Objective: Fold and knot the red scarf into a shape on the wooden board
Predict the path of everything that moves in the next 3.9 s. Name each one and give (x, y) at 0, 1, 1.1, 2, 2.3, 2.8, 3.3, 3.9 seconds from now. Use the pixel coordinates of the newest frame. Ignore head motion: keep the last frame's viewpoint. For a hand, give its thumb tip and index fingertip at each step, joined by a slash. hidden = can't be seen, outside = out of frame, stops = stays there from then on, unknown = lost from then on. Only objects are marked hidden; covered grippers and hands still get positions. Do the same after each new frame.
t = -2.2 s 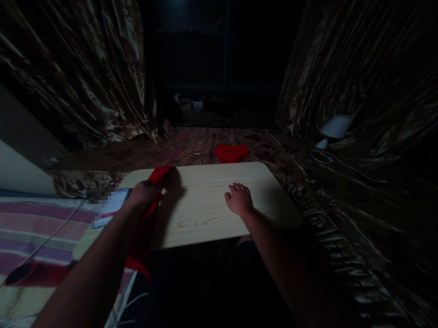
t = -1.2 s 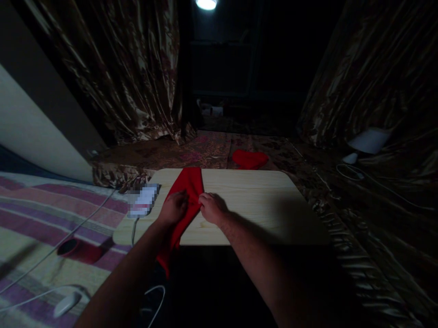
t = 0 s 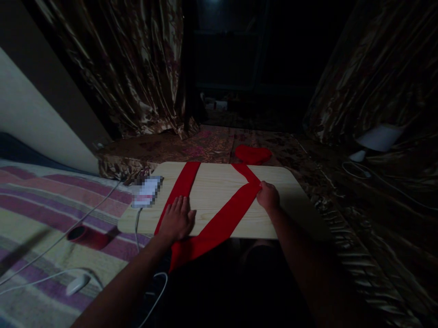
long red scarf: (220, 226) (225, 226) (226, 225) (224, 225) (229, 224) (242, 222) (243, 222) (246, 224)
left hand: (192, 210)/(185, 197) (198, 171)/(195, 165) (196, 169)/(191, 163) (197, 215)/(192, 200) (212, 224)/(213, 211) (237, 225)/(232, 229) (240, 234)/(233, 236) (240, 236)/(235, 237)
right hand: (261, 191)/(259, 186) (261, 190)/(259, 189) (261, 191)/(259, 189) (261, 191)/(259, 188) (266, 196)/(262, 194) (273, 197)/(269, 187) (272, 198)/(269, 185) (280, 199)/(276, 186)

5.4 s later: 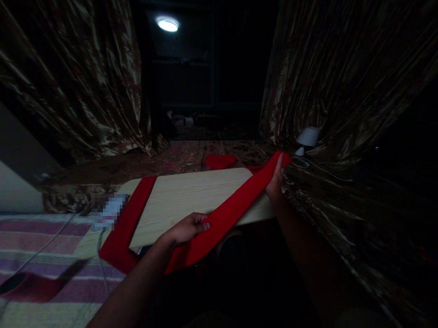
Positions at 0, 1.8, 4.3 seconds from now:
long red scarf: (222, 219) (188, 186) (177, 177)
left hand: (213, 227)/(214, 229) (175, 191)/(163, 183) (171, 184)/(166, 185)
right hand: (264, 168)/(283, 155) (213, 190)/(212, 186) (212, 184)/(211, 181)

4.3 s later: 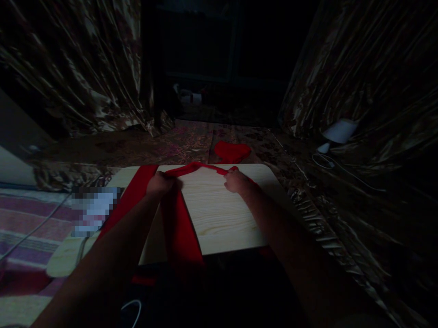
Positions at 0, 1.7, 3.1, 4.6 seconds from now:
long red scarf: (183, 171) (197, 200) (201, 173) (206, 172)
left hand: (176, 179)/(169, 179) (175, 176)/(169, 173) (190, 182)/(183, 171) (195, 182)/(190, 171)
right hand: (225, 183)/(224, 179) (216, 218)/(213, 208) (238, 182)/(230, 179) (250, 177)/(250, 172)

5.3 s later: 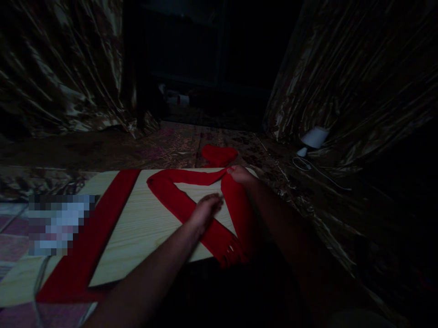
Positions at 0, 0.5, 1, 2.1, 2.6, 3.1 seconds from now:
long red scarf: (195, 178) (198, 178) (204, 211) (202, 213) (196, 217) (202, 218)
left hand: (218, 197)/(219, 194) (247, 231)/(255, 230) (202, 218)/(209, 210) (197, 221)/(202, 211) (197, 220)/(201, 211) (192, 222)/(193, 219)

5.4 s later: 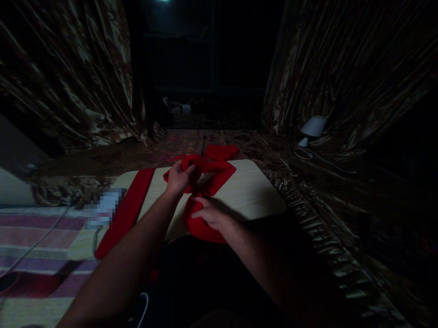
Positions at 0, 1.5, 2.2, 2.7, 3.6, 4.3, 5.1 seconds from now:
long red scarf: (200, 188) (204, 198) (205, 197) (204, 199) (200, 197) (201, 198) (205, 199)
left hand: (195, 165)/(191, 165) (201, 204)/(199, 190) (201, 207)/(198, 188) unknown
right hand: (192, 217)/(191, 199) (221, 197)/(216, 195) (211, 201)/(217, 197) (211, 197)/(212, 193) (201, 200)/(208, 187) (203, 195)/(207, 184) (202, 222)/(203, 224)

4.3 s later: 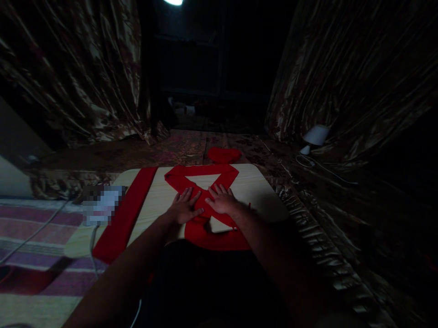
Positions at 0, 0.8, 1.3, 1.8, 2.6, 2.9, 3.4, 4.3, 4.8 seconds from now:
long red scarf: (203, 200) (207, 202) (210, 195) (213, 196) (216, 193) (217, 192) (217, 193) (215, 196) (214, 196)
left hand: (203, 210)/(199, 192) (191, 205)/(201, 200) (200, 201)/(199, 204) (202, 196)/(203, 190) (208, 203)/(211, 193) stops
right hand: (206, 198)/(210, 187) (203, 226)/(204, 227) (222, 184)/(212, 186) (218, 193)/(211, 193) (242, 188)/(237, 173) (244, 174)/(251, 176) (252, 185)/(252, 181) (227, 236)/(223, 228) (234, 196)/(231, 196)

